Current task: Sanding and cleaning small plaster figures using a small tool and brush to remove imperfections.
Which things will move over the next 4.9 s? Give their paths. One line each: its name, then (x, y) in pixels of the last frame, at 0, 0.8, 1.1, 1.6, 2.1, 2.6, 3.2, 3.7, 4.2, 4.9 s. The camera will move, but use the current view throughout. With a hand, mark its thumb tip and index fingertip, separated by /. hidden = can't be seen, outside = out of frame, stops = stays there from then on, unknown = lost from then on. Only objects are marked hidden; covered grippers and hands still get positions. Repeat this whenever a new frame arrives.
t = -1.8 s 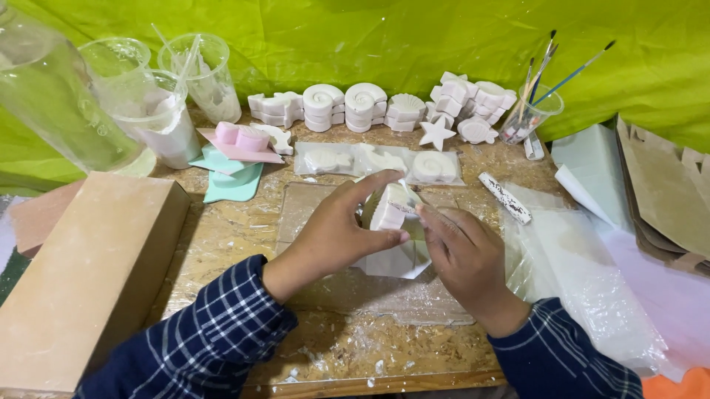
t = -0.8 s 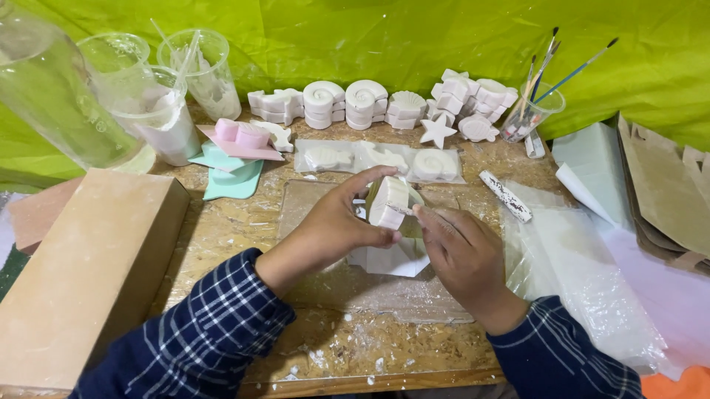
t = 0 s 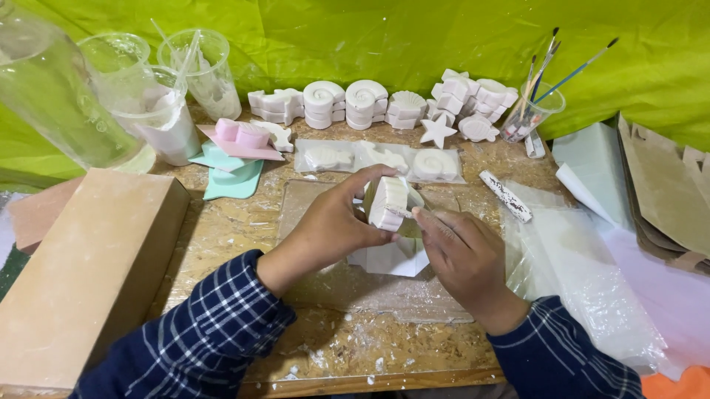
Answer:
white plaster scallop shell: (388, 204) (389, 207) (416, 221) (408, 205) (401, 198) (404, 208) (406, 211) (386, 186) (385, 200) (378, 201)
flat wooden scraping stick: (408, 214) (426, 208) (435, 204) (452, 198) (426, 204) (424, 208) (426, 206) (402, 201) (415, 197) (375, 235)
left hand: (397, 234)/(392, 166) (404, 243)/(396, 175) (408, 256)/(408, 195) (415, 236)/(391, 172) (408, 225)/(382, 170) (416, 244)/(406, 164) (410, 244)/(405, 175) (356, 175)/(380, 160) (355, 182)/(383, 170) (352, 182)/(374, 166)
right hand: (426, 225)/(418, 214) (421, 237)/(429, 207) (430, 235)/(429, 199) (467, 212)/(468, 180) (441, 219)/(441, 211) (438, 217)/(439, 210) (437, 219)/(436, 204) (424, 216)/(410, 202) (428, 216)/(418, 202) (396, 246)/(391, 240)

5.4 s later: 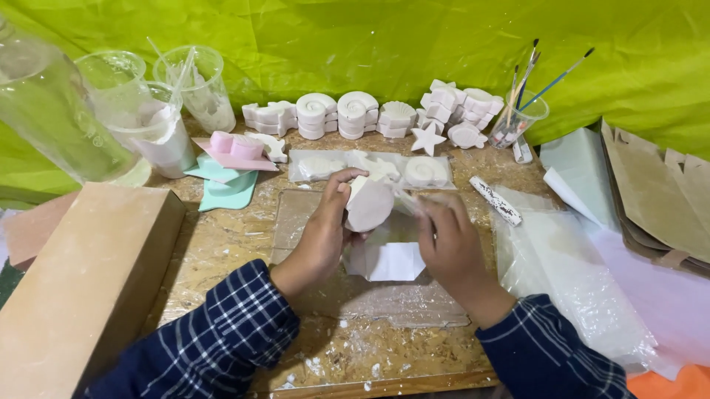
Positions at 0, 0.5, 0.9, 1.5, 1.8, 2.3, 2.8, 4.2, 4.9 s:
white plaster scallop shell: (368, 204) (377, 206) (385, 213) (380, 205) (385, 206) (392, 209) (391, 208) (399, 222) (398, 225)
flat wooden scraping stick: (410, 203) (440, 204) (448, 210) (466, 223) stops
left hand: (341, 188)/(364, 171) (381, 228)/(372, 172) (386, 245)/(386, 178) (347, 185)/(376, 169) (366, 193)/(387, 170) (390, 218)/(385, 162) (389, 226)/(381, 169) (391, 239)/(416, 235) (397, 235)/(358, 159)
right hand: (423, 214)/(416, 206) (440, 189)/(457, 148) (422, 226)/(417, 173) (390, 293)/(359, 244) (404, 236)/(408, 175) (418, 263)/(395, 198) (447, 261)/(422, 234) (408, 245)/(414, 192) (436, 238)/(401, 197)

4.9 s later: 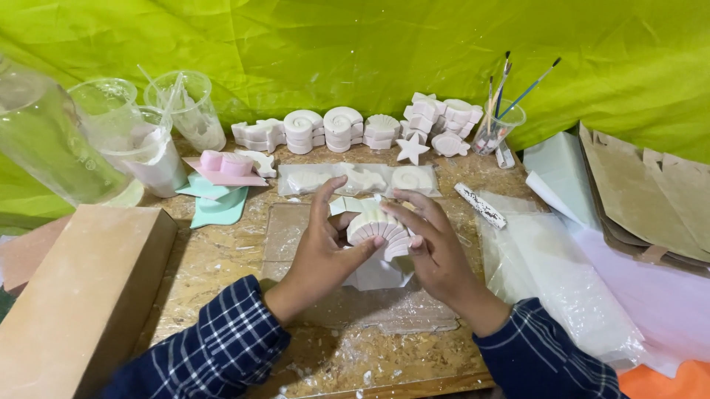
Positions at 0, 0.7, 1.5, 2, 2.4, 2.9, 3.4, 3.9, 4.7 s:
white plaster scallop shell: (380, 231) (385, 245) (384, 242) (383, 241) (390, 249) (389, 252) (390, 243) (378, 233) (385, 250)
left hand: (379, 240)/(339, 169) (387, 257)/(356, 178) (387, 258)/(357, 179) (386, 256)/(365, 189) (387, 262)/(370, 201) (384, 262)/(383, 217) (389, 258)/(373, 200) (382, 252)/(349, 180) (389, 263)/(369, 183)
right hand: (415, 241)/(383, 204) (439, 246)/(378, 217) (438, 251)/(394, 214) (413, 268)/(385, 239) (436, 244)/(394, 225) (405, 233)/(402, 212) (417, 216)/(411, 198) (435, 232)/(392, 199) (429, 264)/(378, 229)

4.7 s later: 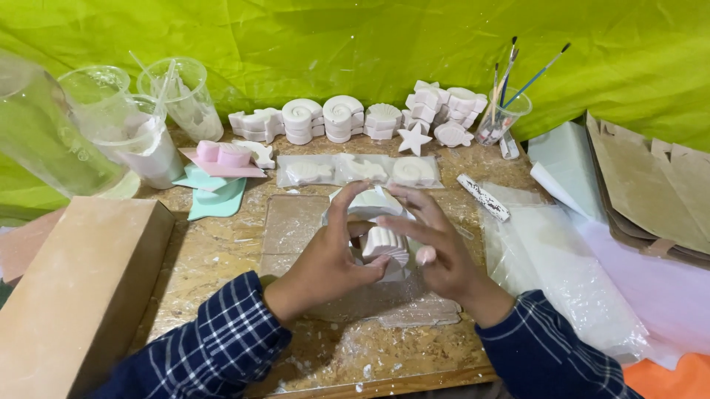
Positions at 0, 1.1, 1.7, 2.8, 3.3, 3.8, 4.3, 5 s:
white plaster scallop shell: (385, 244) (383, 229) (381, 227) (385, 239) (387, 259) (381, 251) (379, 265) (371, 234)
left hand: (389, 257)/(368, 174) (390, 245)/(365, 174) (386, 247)/(360, 179) (384, 261)/(373, 190) (389, 275)/(393, 215) (378, 265)/(370, 175) (374, 272)/(377, 181) (375, 254)/(359, 166)
right hand: (430, 258)/(378, 222) (420, 212)/(413, 201) (442, 234)/(409, 188) (424, 227)/(405, 196) (402, 261)/(393, 233) (419, 230)/(413, 208) (397, 249)/(391, 218) (413, 243)/(394, 193)

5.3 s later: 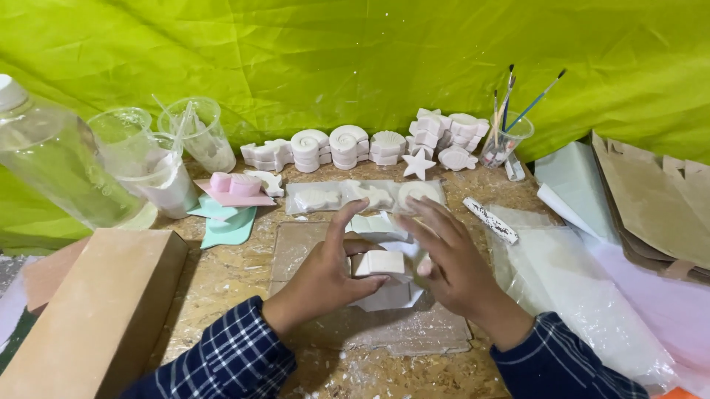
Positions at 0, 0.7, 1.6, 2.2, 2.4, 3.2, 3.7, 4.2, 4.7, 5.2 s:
white plaster scallop shell: (379, 265) (375, 250) (375, 239) (370, 229) (373, 232) (371, 254) (357, 257) (349, 239) (357, 257) (359, 261)
blue-handled paintbrush: (525, 110) (525, 110) (525, 110) (525, 110) (525, 110) (525, 110) (537, 97) (464, 192) (465, 271) (469, 273)
left hand: (386, 283)/(369, 200) (383, 267)/(356, 191) (373, 260)/(350, 191) (366, 252)/(359, 197) (371, 247)/(370, 202) (364, 262)/(369, 236) (345, 266)/(360, 232) (347, 258)/(330, 207) (371, 286)/(341, 236) (376, 297)/(344, 237)
right hand: (418, 256)/(392, 217) (413, 254)/(401, 212) (406, 259)/(401, 201) (411, 289)/(382, 267) (402, 267)/(388, 223) (492, 137)/(492, 114) (537, 91)/(531, 91) (452, 183)/(449, 152) (397, 273)/(387, 265) (402, 277)/(391, 267)

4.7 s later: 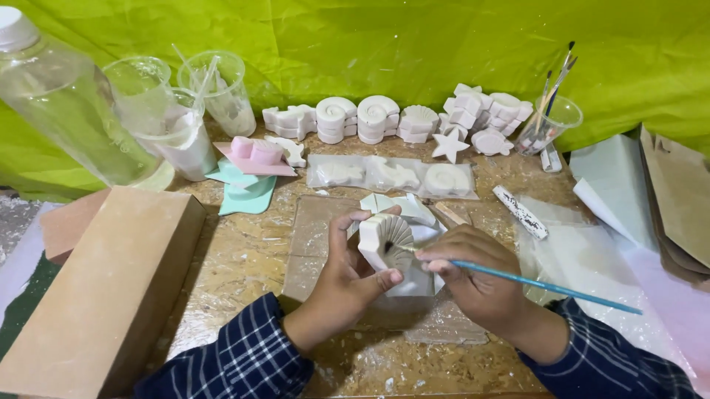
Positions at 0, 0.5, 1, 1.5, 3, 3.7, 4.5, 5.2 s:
blue-handled paintbrush: (516, 278) (519, 280) (541, 244) (524, 245) (530, 269) (521, 269) (538, 266) (529, 283)
left hand: (399, 276)/(370, 219) (403, 287)/(373, 221) (403, 288)/(372, 223) (407, 290)/(374, 225) (407, 292)/(372, 224) (403, 289)/(363, 224) (402, 288)/(356, 236) (401, 290)/(358, 236)
right hand: (433, 267)/(420, 256) (437, 272)/(424, 259) (466, 233)/(452, 230) (450, 249)/(435, 256) (437, 267)/(435, 251) (433, 256)/(435, 253) (445, 264)/(435, 267) (440, 277)/(426, 270)

